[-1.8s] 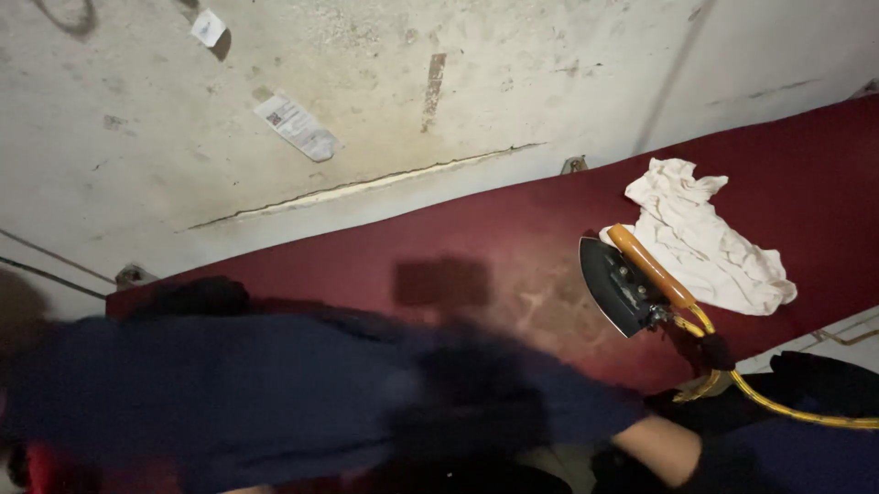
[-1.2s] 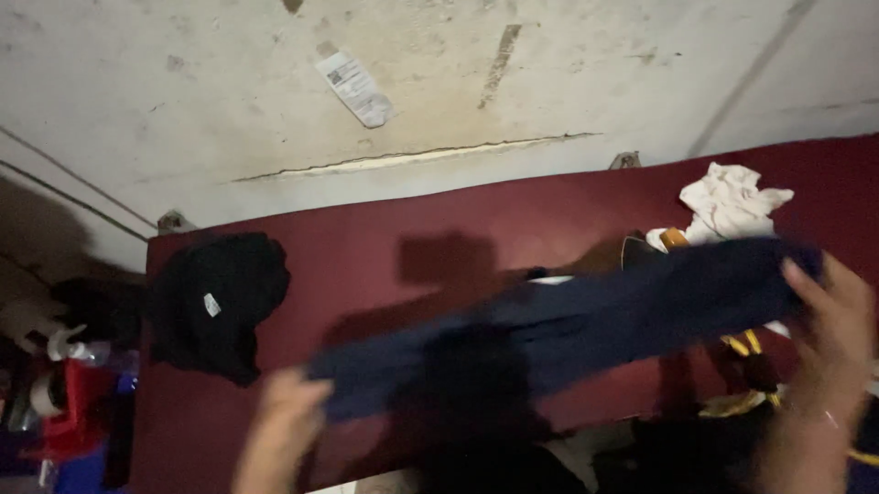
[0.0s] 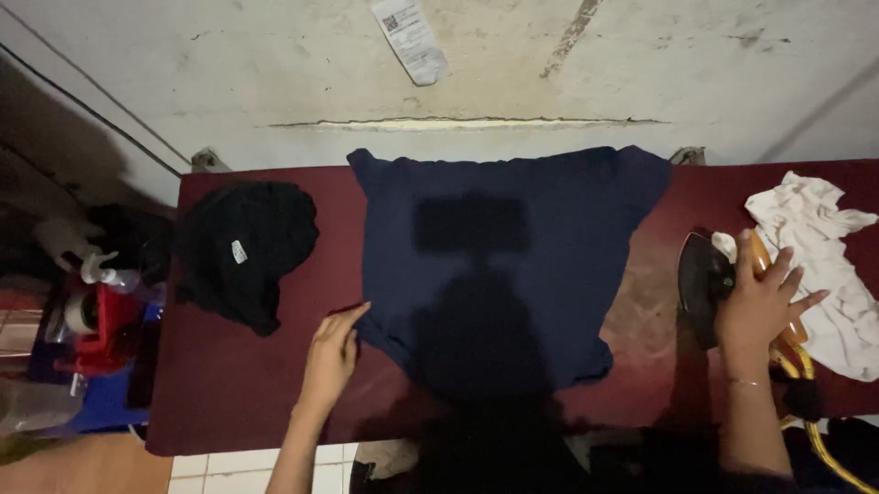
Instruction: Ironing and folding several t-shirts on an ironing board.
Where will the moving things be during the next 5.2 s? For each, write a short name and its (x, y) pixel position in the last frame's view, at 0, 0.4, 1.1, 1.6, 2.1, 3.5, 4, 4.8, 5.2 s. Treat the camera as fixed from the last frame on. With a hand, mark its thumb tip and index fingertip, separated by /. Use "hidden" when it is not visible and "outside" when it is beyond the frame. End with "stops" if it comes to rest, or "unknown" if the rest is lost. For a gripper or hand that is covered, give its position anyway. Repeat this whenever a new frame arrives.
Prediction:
navy blue t-shirt: (494, 268) (489, 274) (493, 274) (494, 289) (496, 146) (496, 254) (498, 269) (493, 277) (506, 277)
left hand: (350, 335)/(365, 301) (348, 341)/(342, 335) (318, 377)/(327, 381) (265, 429)/(242, 399) (210, 88)/(227, 71) (303, 346)/(307, 342) (343, 405)/(343, 398) (463, 398)/(468, 386) (505, 393)/(503, 372)
right hand: (737, 281)/(744, 245) (593, 384)/(593, 357) (647, 381)/(669, 364) (740, 433)/(742, 411) (822, 52)/(798, 52) (725, 316)/(709, 302) (690, 380)/(669, 365) (599, 389)/(589, 371) (577, 392)/(575, 375)

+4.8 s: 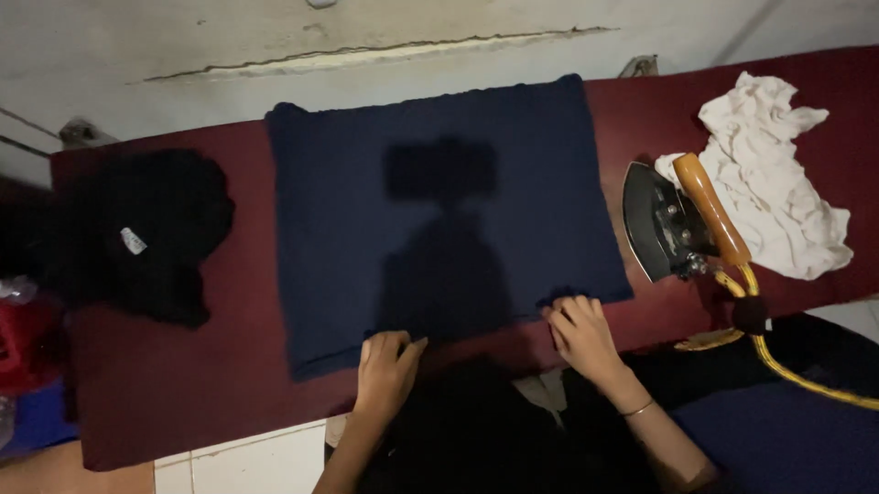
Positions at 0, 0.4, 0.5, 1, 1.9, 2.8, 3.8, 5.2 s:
navy blue t-shirt: (439, 222) (466, 218) (465, 214) (456, 216) (450, 212) (443, 219) (430, 216) (430, 216)
iron with wooden handle: (679, 220) (679, 220) (679, 220) (679, 220) (679, 220) (679, 220) (562, 250) (355, 319)
left hand: (418, 351)/(423, 338) (460, 341)/(457, 320) (470, 334)/(471, 317) (487, 330)/(471, 315) (477, 341)/(492, 326) (475, 360)/(498, 330) (455, 359)/(486, 334) (183, 426)/(181, 415)
right hand: (555, 325)/(544, 309) (532, 331)/(529, 315) (511, 332)/(505, 315) (574, 305)/(562, 287) (559, 329)/(544, 319) (592, 339)/(550, 318) (613, 256)/(600, 225) (388, 333)/(371, 316)

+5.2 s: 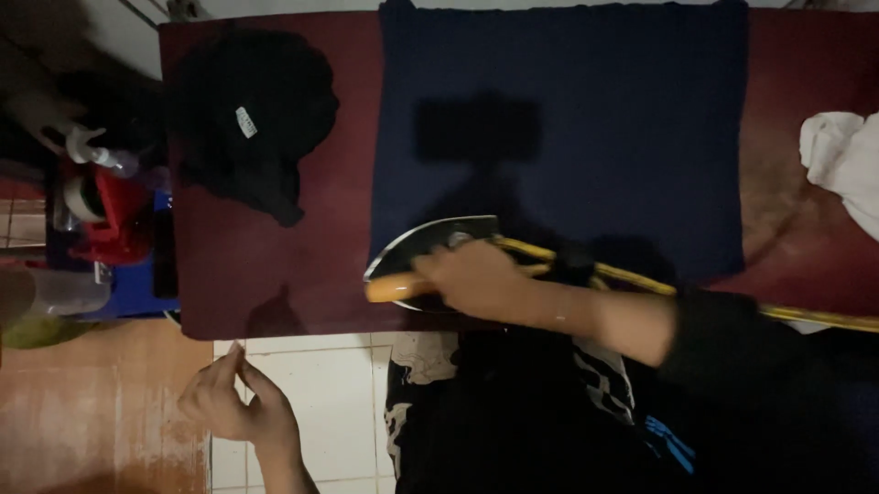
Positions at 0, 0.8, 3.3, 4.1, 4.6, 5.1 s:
navy blue t-shirt: (560, 154) (560, 154) (471, 186) (482, 193) (507, 196) (485, 205)
iron with wooden handle: (433, 269) (725, 218) (868, 171) (842, 180) stops
left hand: (244, 353)/(243, 342) (291, 353)/(282, 357) (315, 314)/(296, 312) (298, 331)/(290, 335) (323, 335)/(309, 342) (311, 348)/(299, 347)
right hand: (444, 290)/(429, 271) (750, 232)/(761, 196) (801, 185)/(826, 183) (677, 284)/(699, 283) (704, 328)/(714, 328) (676, 321)/(684, 322)

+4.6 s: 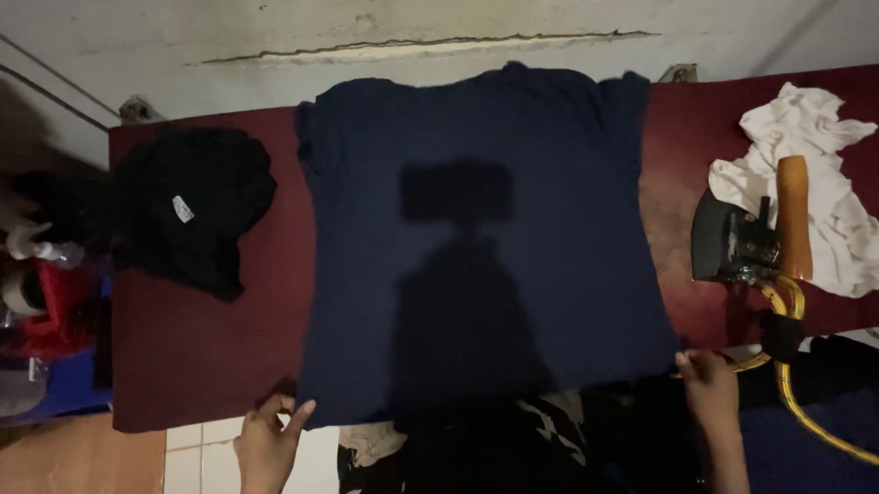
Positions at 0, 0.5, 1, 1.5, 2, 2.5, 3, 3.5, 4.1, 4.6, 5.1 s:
navy blue t-shirt: (481, 247) (459, 257) (472, 263) (471, 249) (471, 250) (485, 256) (452, 258) (466, 257) (470, 256) (472, 252) (466, 259)
black garment with white label: (192, 209) (192, 209) (192, 209) (192, 209) (192, 209) (177, 193) (167, 216) stops
left hand: (310, 403)/(295, 413) (296, 418)/(284, 419) (298, 322)/(287, 324) (336, 312)/(312, 297) (315, 390)/(296, 359) (267, 204)/(244, 170) (256, 199)/(250, 207) (238, 182)/(245, 196) (262, 215)/(264, 212) (276, 219)/(235, 185) (272, 212)/(229, 189)
right hand: (679, 355)/(689, 354) (653, 352)/(661, 351) (658, 289)/(670, 286) (625, 284)/(644, 261) (652, 309)/(657, 301) (668, 277)/(673, 269) (596, 159)/(610, 149) (654, 169)/(655, 173) (649, 166)/(640, 173) (653, 173)/(673, 177) (697, 159)/(699, 149)

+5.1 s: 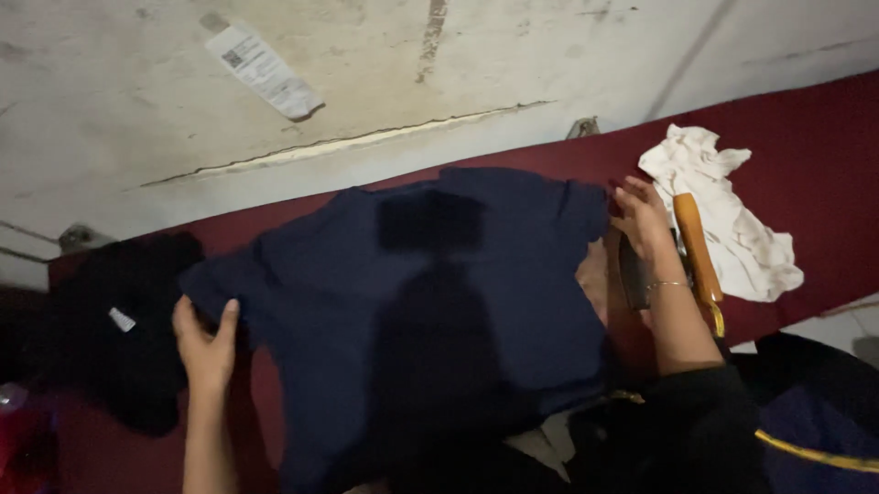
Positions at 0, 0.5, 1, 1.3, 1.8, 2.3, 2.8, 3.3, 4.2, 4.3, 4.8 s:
navy blue t-shirt: (433, 316) (438, 309) (441, 311) (437, 307) (430, 298) (430, 309) (425, 298) (425, 330) (396, 328) (387, 321) (383, 332)
iron with wooden handle: (676, 261) (676, 261) (676, 261) (676, 261) (676, 261) (676, 261) (676, 261) (676, 261) (647, 244) (608, 250) (293, 399)
left hand: (232, 305)/(188, 290) (311, 271)/(263, 241) (307, 278)/(263, 255) (278, 279)/(238, 257) (317, 192)/(316, 190) (412, 376)/(375, 332) (297, 467)/(270, 461) outside outside outside outside
right hand: (619, 193)/(621, 184) (591, 216)/(607, 205) (597, 203)/(609, 173) (579, 190)/(603, 171) (454, 153)/(459, 154) (494, 345)/(503, 302) (613, 341)/(635, 325) (635, 345)/(635, 349) (669, 253)/(682, 230) (632, 247)/(636, 231) (300, 396)/(283, 384)

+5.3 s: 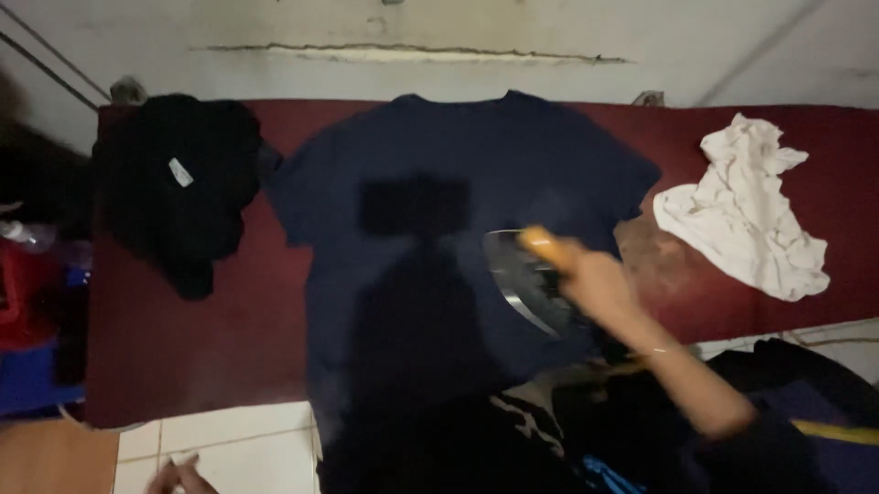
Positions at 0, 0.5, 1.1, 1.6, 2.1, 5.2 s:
navy blue t-shirt: (460, 261) (457, 244) (433, 231) (453, 229) (432, 227) (432, 227)
iron with wooden handle: (543, 274) (525, 293) (517, 113) (379, 225) (381, 133) (707, 246)
left hand: (118, 466)/(109, 461) (279, 152)/(281, 125) (273, 136)/(253, 132) (250, 158)/(234, 147) (163, 275)/(120, 251) (322, 345)/(329, 330)
right hand: (568, 280)/(560, 241) (555, 307)/(532, 274) (532, 101)/(530, 75) (403, 224)/(379, 211) (394, 121)/(379, 95) (623, 215)/(623, 212)

